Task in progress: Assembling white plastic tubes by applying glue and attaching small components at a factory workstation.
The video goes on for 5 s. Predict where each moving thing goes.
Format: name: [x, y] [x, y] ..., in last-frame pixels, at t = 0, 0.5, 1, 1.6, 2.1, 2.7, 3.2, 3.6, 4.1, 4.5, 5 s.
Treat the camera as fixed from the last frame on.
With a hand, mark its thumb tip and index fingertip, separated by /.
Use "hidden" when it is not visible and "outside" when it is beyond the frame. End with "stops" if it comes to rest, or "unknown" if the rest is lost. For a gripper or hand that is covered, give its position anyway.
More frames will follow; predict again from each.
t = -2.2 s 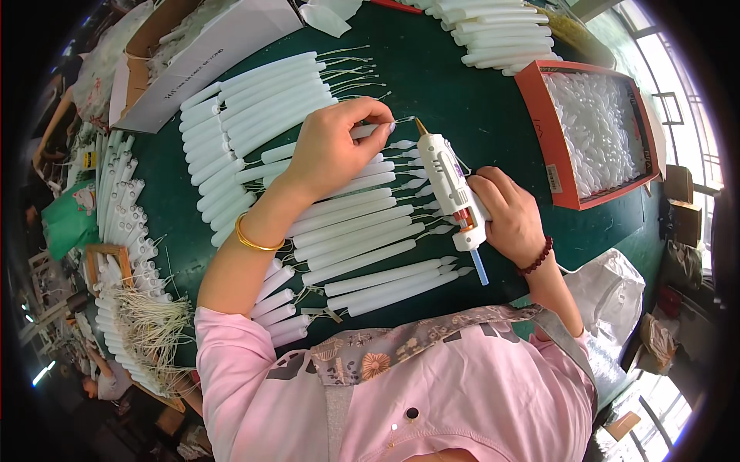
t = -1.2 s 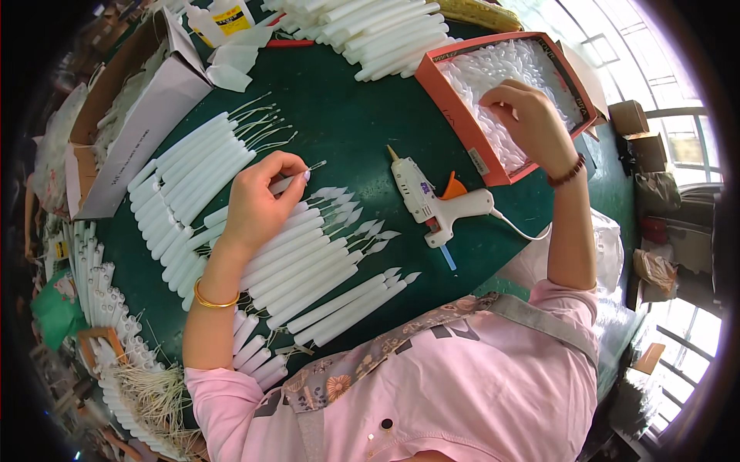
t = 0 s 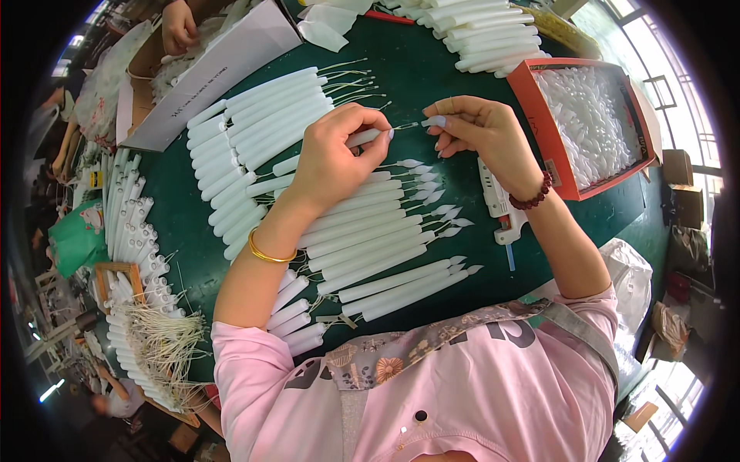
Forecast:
white hot glue gun: [497, 199] [497, 199] [497, 199] [465, 170] [456, 176] [447, 182] [446, 183] [497, 188] [509, 209] stops
white plastic candle tube: [358, 139] [362, 139] [285, 168] stops
white plastic candle tube: hidden hidden [275, 146] [278, 150] [285, 148] [285, 149] [288, 147] [290, 146] [289, 155] stops
small flame-shaped plastic tip: [434, 121] [413, 127] [417, 145] stops
left hand: [382, 134]/[380, 128] [386, 137]/[385, 129] [360, 117]/[358, 109] [360, 116]/[357, 108] [379, 131]/[379, 124] [380, 132]/[378, 128] unknown
right hand: [441, 117]/[425, 111] [423, 121]/[405, 116] [555, 210]/[539, 181] [510, 200]/[490, 165] [476, 193]/[472, 166] [482, 194]/[470, 174] [480, 194]/[469, 176] [528, 217]/[521, 188] [548, 115]/[554, 116] [571, 106]/[565, 100] [437, 107]/[424, 99]

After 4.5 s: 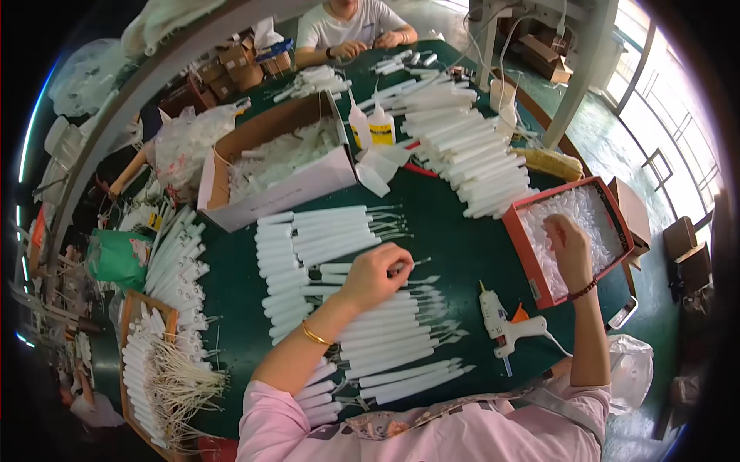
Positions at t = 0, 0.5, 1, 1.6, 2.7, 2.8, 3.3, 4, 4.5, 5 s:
white hot glue gun: [501, 323] [501, 323] [501, 323] [501, 323] [501, 323] [501, 323] [501, 323] [457, 283] [447, 287] [442, 292]
white plastic candle tube: [336, 268] [337, 269] [335, 268] [334, 268] [338, 269] [339, 269] [399, 274] stops
white plastic candle tube: hidden hidden hidden hidden hidden hidden [373, 239] [388, 246] [385, 252] [386, 257]
small flame-shaped plastic tip: hidden [439, 251] [431, 252] [424, 256] [423, 263] stops
left hand: [408, 266]/[406, 263] [405, 265]/[405, 260] [403, 264]/[404, 259] [405, 261]/[402, 257] [411, 270]/[410, 267] [412, 270]/[411, 264] [372, 243]/[371, 232] [397, 249]/[398, 240] [397, 254]/[396, 247] [400, 256]/[397, 251]
right hand: [549, 229]/[544, 225] [445, 246]/[437, 239] [438, 247]/[430, 244] [430, 250]/[423, 244] [430, 259]/[433, 254] [438, 258]/[437, 251] [537, 337]/[520, 306] [471, 300]/[467, 277] [462, 305]/[459, 283] [462, 309]/[456, 289]

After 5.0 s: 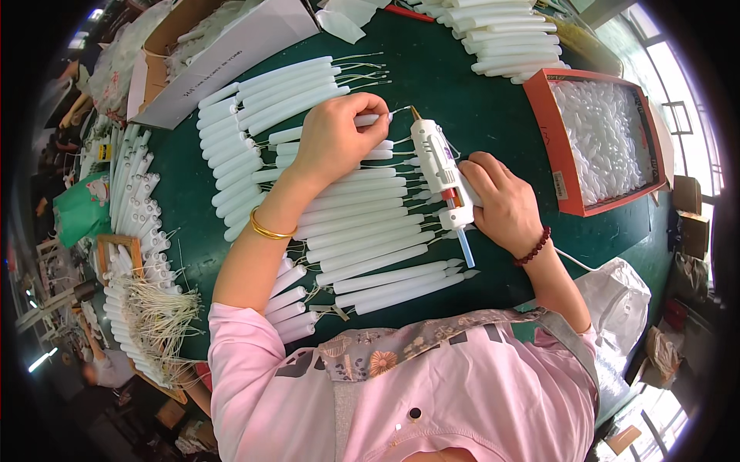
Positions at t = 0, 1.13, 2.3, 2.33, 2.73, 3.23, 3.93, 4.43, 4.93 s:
white hot glue gun: [442, 170] [488, 177] [517, 200] [517, 200] [517, 200] [517, 200] [517, 200] [517, 200] [476, 165]
white plastic candle tube: [364, 120] [379, 119] [379, 121] [380, 121] [372, 116] [353, 122] [357, 125] [350, 127] [350, 127]
small flame-shaped plastic tip: hidden hidden hidden hidden hidden [429, 97] [414, 107] [418, 129] [418, 129]
left hand: [384, 119]/[381, 112] [385, 119]/[382, 116] [378, 125]/[377, 120] [379, 125]/[378, 120] [378, 120]/[377, 114] [384, 121]/[382, 113] [385, 120]/[382, 112] [342, 99]/[337, 87] [360, 100]/[360, 88]
right hand: [468, 195]/[462, 168] [511, 212]/[505, 179] [574, 128]/[565, 111] [575, 128]/[566, 112] [582, 115]/[576, 102] [437, 96]/[425, 88] [423, 108]/[409, 94] [555, 243]/[546, 203] [513, 198]/[499, 161]

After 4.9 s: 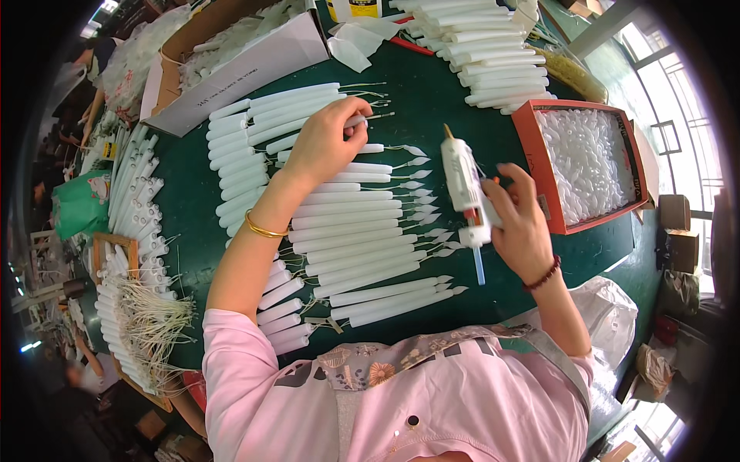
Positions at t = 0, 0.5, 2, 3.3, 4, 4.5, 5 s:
white hot glue gun: [466, 189] [433, 188] [495, 217] [495, 217] [495, 217] [464, 179] [433, 172]
white plastic candle tube: [353, 121] [361, 137] [355, 137] [358, 138] [371, 155] stops
white plastic candle tube: hidden hidden hidden hidden [332, 108] [341, 119] [353, 121]
small flame-shaped plastic tip: hidden hidden hidden [408, 126] [398, 146] stops
left hand: [364, 126]/[365, 115] [376, 137]/[374, 132] [372, 138]/[371, 134] [376, 137]/[375, 130] [343, 114]/[340, 105] [349, 118]/[341, 114] [370, 119]/[367, 116]
right hand: [500, 220]/[487, 186] [464, 205]/[453, 183] [561, 181]/[561, 171] [415, 120]/[409, 118] [537, 245]/[522, 210] [496, 215]/[482, 176] [461, 191]/[452, 165]

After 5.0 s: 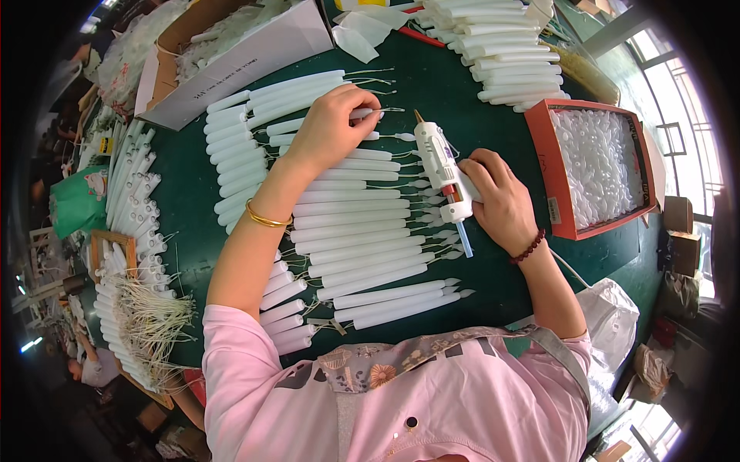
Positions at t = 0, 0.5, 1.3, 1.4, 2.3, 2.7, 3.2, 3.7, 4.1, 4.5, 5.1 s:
white hot glue gun: [443, 170] [442, 172] [437, 173] [444, 176] [505, 225] [505, 225] [505, 225] [505, 225] [505, 225] [505, 225] [496, 228]
white plastic candle tube: [358, 114] [361, 125] [364, 124] [368, 123] [370, 125] [371, 126] [368, 127] [358, 123] [360, 125] stops
small flame-shaped plastic tip: hidden hidden hidden hidden hidden hidden [487, 123] [426, 115] [410, 116] [413, 119] [410, 126]
right hand: [471, 191]/[463, 164] [470, 191]/[463, 169] [473, 196]/[463, 171] [479, 200]/[470, 173] [561, 140]/[559, 131] [558, 122]/[560, 115] [499, 123]/[489, 106] [432, 112]/[425, 104] [415, 111]/[407, 105] [418, 117]/[413, 103] [533, 260]/[520, 223]

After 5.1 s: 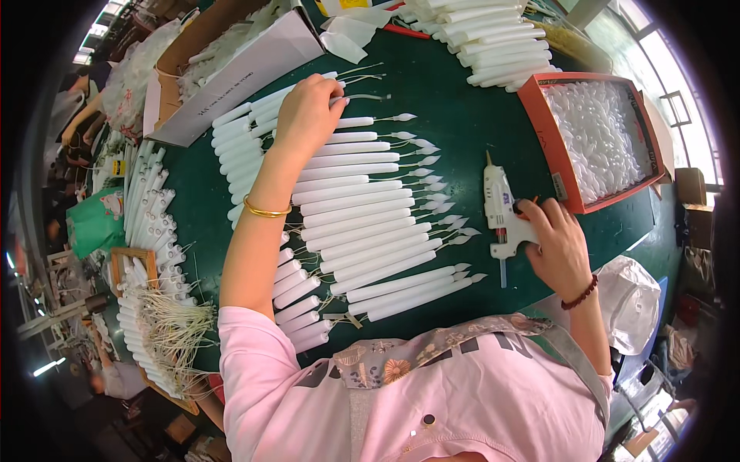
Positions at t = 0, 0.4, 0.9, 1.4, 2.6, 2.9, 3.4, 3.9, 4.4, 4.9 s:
white hot glue gun: [503, 210] [480, 128] [459, 142] [449, 157] [442, 164] [479, 185] [510, 214] stops
white plastic candle tube: [336, 102] [355, 101] [369, 109] [370, 115] [371, 116] [369, 114] [362, 116] [358, 114] [365, 106] [364, 107]
left hand: [344, 100]/[338, 91] [369, 101]/[369, 93] [393, 112]/[391, 107] [390, 111]/[385, 108] [390, 110]/[386, 106] [388, 107]/[384, 102] [382, 109]/[381, 104] [378, 110]/[375, 102] [383, 101]/[380, 95] [385, 101]/[381, 95]
right hand: [545, 240]/[527, 202] [503, 165]/[496, 132] [492, 169]/[478, 138] [488, 178]/[471, 152] [481, 179]/[467, 160] [518, 209]/[504, 181] [575, 117]/[572, 111] [565, 106]/[558, 94] [438, 91]/[428, 84] [424, 95]/[417, 92]

